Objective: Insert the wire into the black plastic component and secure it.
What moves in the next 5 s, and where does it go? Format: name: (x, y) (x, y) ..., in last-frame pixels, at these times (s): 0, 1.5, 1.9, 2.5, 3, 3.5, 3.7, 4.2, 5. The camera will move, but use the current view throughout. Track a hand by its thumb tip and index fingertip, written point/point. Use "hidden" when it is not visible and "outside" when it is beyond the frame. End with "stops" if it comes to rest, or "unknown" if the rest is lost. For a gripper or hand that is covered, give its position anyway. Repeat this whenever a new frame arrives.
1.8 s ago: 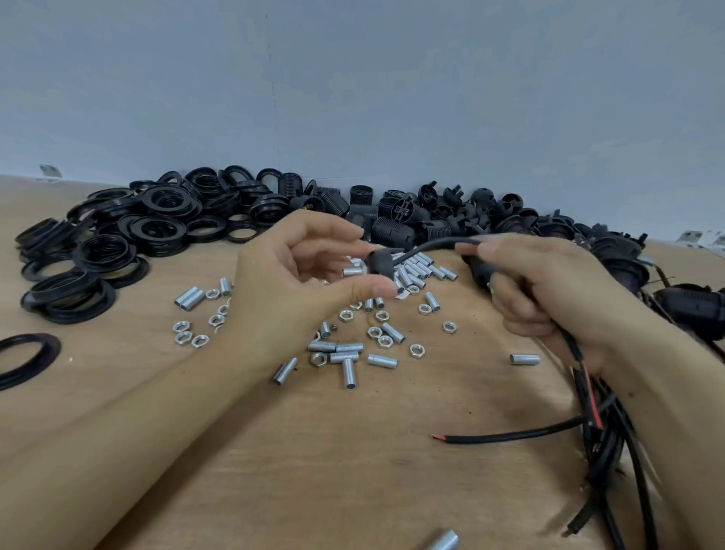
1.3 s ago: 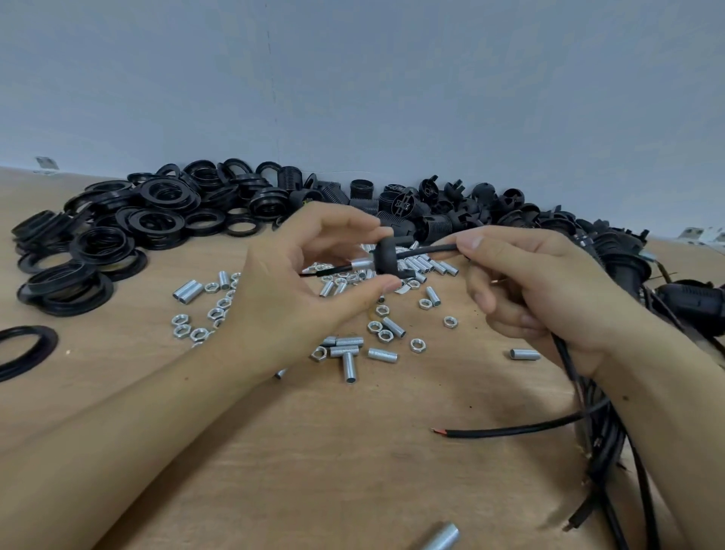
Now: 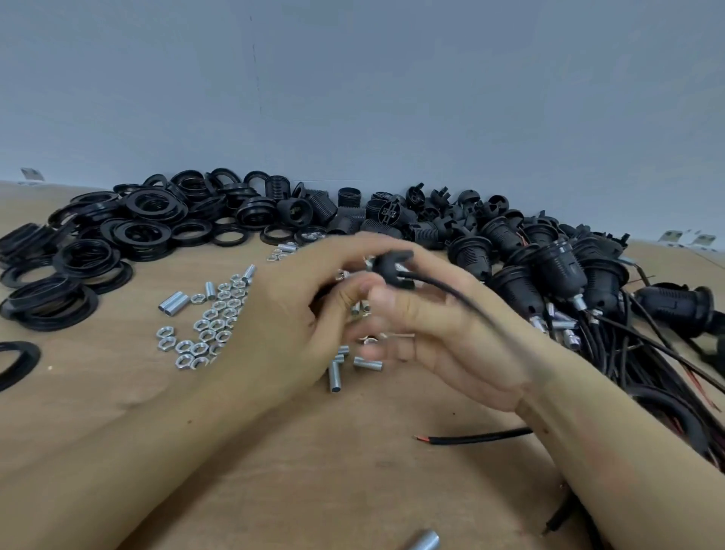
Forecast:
black cable with red and black wires: (464, 301) hidden hidden (468, 203) (438, 247) (435, 251) (452, 288) (445, 231) (438, 245)
black socket cap with metal stem: (392, 268) hidden hidden (505, 239) (480, 281) (460, 316) (458, 322) (477, 289) (426, 320)
black threaded socket body: (344, 226) (344, 226) (344, 226) (344, 226) (344, 226) (344, 226) (355, 227) (369, 219) (358, 264)
small threaded metal tube: (424, 541) (424, 541) (424, 541) (432, 464) (390, 418) (373, 363) stops

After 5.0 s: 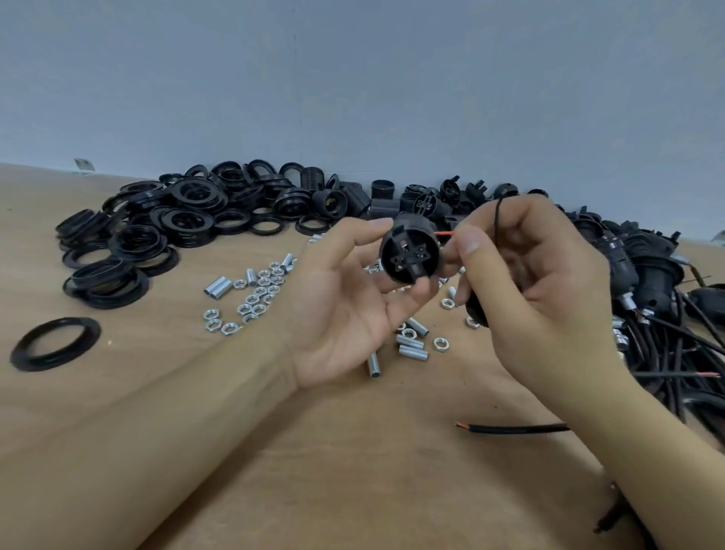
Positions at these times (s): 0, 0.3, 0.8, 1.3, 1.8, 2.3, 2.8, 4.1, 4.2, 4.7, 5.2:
black cable with red and black wires: (494, 232) (508, 239) (492, 268) (487, 270) (486, 274) (479, 274) (459, 289) (453, 301) (456, 296) (413, 271) (425, 271)
black socket cap with metal stem: (478, 308) (480, 309) (508, 290) (499, 290) (501, 292) (496, 292) (477, 307) (476, 312) (480, 308) (494, 300) hidden
black threaded socket body: (409, 251) (404, 248) (406, 252) (401, 254) (395, 253) (399, 254) (393, 273) (387, 277) (390, 274) (384, 267) (385, 268)
left hand: (401, 227)/(439, 238) (405, 223)/(445, 248) (408, 216)/(429, 256) (404, 218)/(421, 248) (399, 217)/(421, 249) (402, 215)/(417, 253) (397, 229)/(402, 275) (387, 252)/(382, 280) (395, 252)/(390, 280) (386, 238)/(395, 267) (371, 231)/(388, 264)
right hand: (462, 225)/(462, 239) (477, 224)/(482, 231) (453, 242)/(462, 246) (441, 249)/(445, 251) (448, 249)/(449, 251) (439, 245)/(452, 249) (414, 272)/(421, 275) (412, 278)/(419, 289) (421, 267)/(423, 278) (432, 256)/(408, 239) (436, 250)/(425, 251)

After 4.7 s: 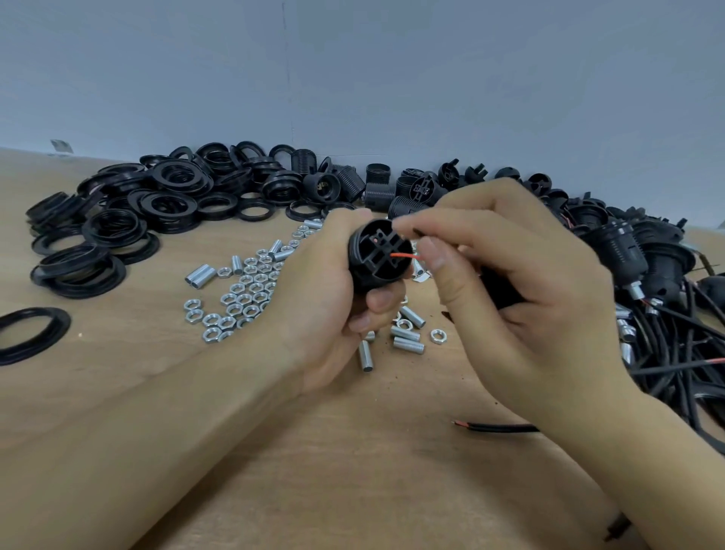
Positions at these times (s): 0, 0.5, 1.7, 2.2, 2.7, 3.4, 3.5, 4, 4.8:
black cable with red and black wires: (410, 256) (423, 257) (399, 270) (402, 276) (448, 318) (404, 278) (405, 280) (410, 276) (401, 281)
black threaded socket body: (378, 253) (379, 254) (374, 258) (377, 261) (380, 270) stops
left hand: (380, 221)/(390, 252) (364, 213)/(382, 250) (355, 201)/(358, 247) (356, 203)/(357, 246) (363, 209)/(362, 250) (363, 227)/(365, 260) (363, 229)/(366, 259) (362, 225)/(369, 257) (356, 209)/(375, 251)
right hand: (432, 240)/(404, 220) (436, 233)/(423, 235) (420, 268)/(413, 271) (411, 269)/(403, 268) (419, 276)/(413, 285) (423, 261)/(414, 270) (415, 260)/(409, 264) (421, 262)/(410, 263) (414, 267)/(404, 274)

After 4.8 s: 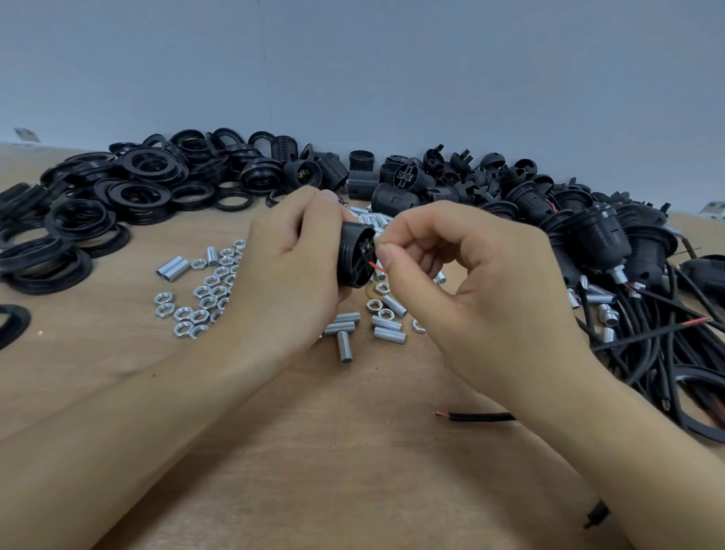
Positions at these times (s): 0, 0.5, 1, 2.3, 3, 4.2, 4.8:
black cable with red and black wires: (377, 268) (381, 277) (437, 310) (479, 270) (458, 281) (436, 286) (444, 299)
black socket cap with metal stem: hidden hidden (475, 346) (417, 256) (409, 270) (386, 260) (390, 273)
black threaded socket body: (353, 254) (356, 259) (351, 260) (362, 260) (369, 266) (344, 256) (349, 271)
left hand: (330, 193)/(350, 237) (333, 192)/(338, 237) (335, 193)/(329, 241) (344, 198)/(347, 246) (369, 204)/(369, 249) (326, 186)/(372, 234) (331, 214)/(388, 237)
right hand: (390, 253)/(380, 260) (381, 252)/(371, 256) (385, 253)/(386, 213) (401, 291)/(390, 223) (390, 310)/(383, 245) (359, 296)/(370, 245) (351, 297)/(374, 296)

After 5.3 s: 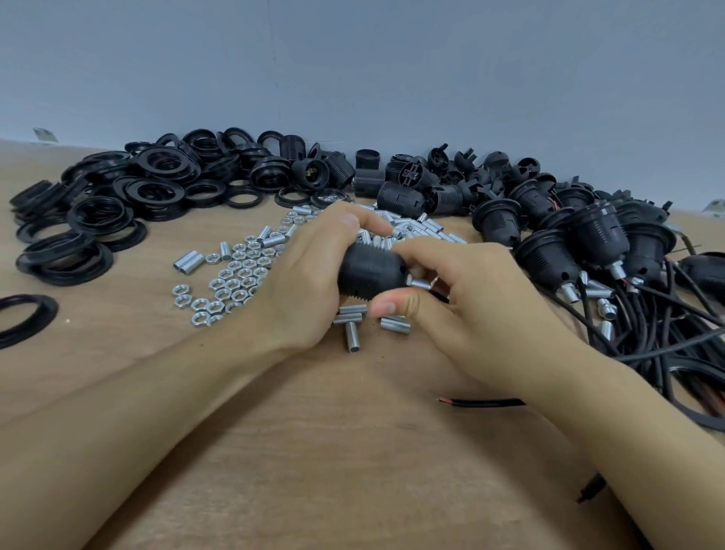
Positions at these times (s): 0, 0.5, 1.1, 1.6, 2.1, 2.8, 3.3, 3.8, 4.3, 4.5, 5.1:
black cable with red and black wires: (439, 296) (480, 251) (464, 268) (459, 273) (471, 258) (480, 256) (488, 255) (489, 264) (491, 273) (482, 269) hidden
black socket cap with metal stem: (394, 273) (442, 230) (427, 255) (423, 259) (433, 241) (444, 244) (441, 242) (442, 251) (443, 257) (436, 248) (441, 233)
black threaded socket body: (362, 271) (409, 225) (394, 252) (390, 255) (399, 235) (407, 253) (399, 236) (402, 259) (406, 246) (399, 238) (402, 223)
black plastic ring: (245, 198) (245, 198) hidden hidden (302, 169) (373, 256) (364, 234) (365, 264) (373, 239) (368, 232) (372, 214)
left hand: (351, 217)/(390, 236) (344, 209)/(341, 213) (283, 215)/(270, 207) (274, 210)/(278, 185) (337, 190)/(319, 147) (374, 223)/(401, 253) (363, 200)/(392, 227) (379, 216)/(390, 281) (365, 243)/(389, 208) (354, 253)/(384, 199) (337, 228)/(382, 169)
right hand: (360, 295)/(386, 281) (415, 250)/(428, 221) (404, 270)/(409, 245) (402, 275)/(407, 250) (409, 255)/(417, 224) (439, 267)/(424, 218) (420, 271)/(425, 215) (442, 256)/(422, 229) (419, 285)/(423, 245) (412, 269)/(412, 244) (425, 240)/(413, 248)

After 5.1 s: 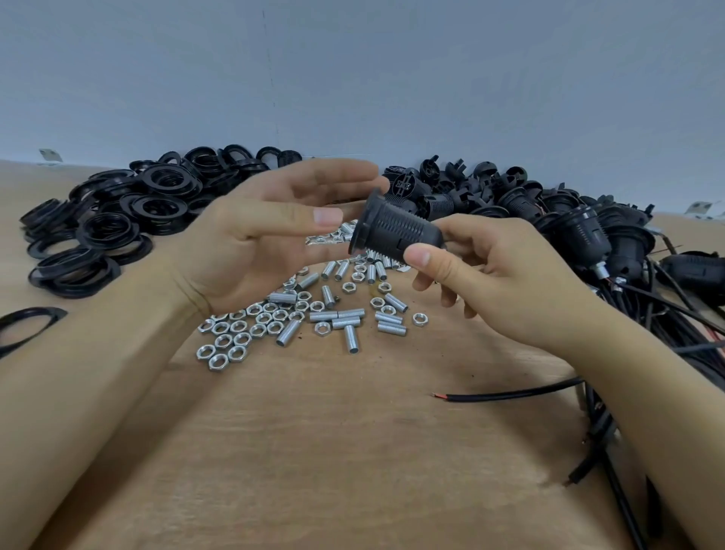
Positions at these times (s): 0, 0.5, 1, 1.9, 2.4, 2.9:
black socket cap with metal stem: (431, 238) (428, 241) (425, 245) (425, 250) (429, 254) (431, 249)
black threaded socket body: (394, 230) (391, 233) (388, 236) (392, 243) (398, 251) (400, 247)
black plastic ring: (366, 222) (362, 223) (360, 227) (366, 239) (371, 249) (377, 245)
left hand: (333, 236)/(374, 181) (347, 225)/(372, 189) (325, 189)/(358, 163) (335, 170)/(365, 176) (334, 176)/(362, 181) (329, 187)/(354, 173)
right hand: (415, 245)/(406, 253) (409, 248)/(401, 255) (403, 256)/(397, 248) (404, 264)/(400, 257) (410, 273)/(402, 251) (411, 268)/(404, 244)

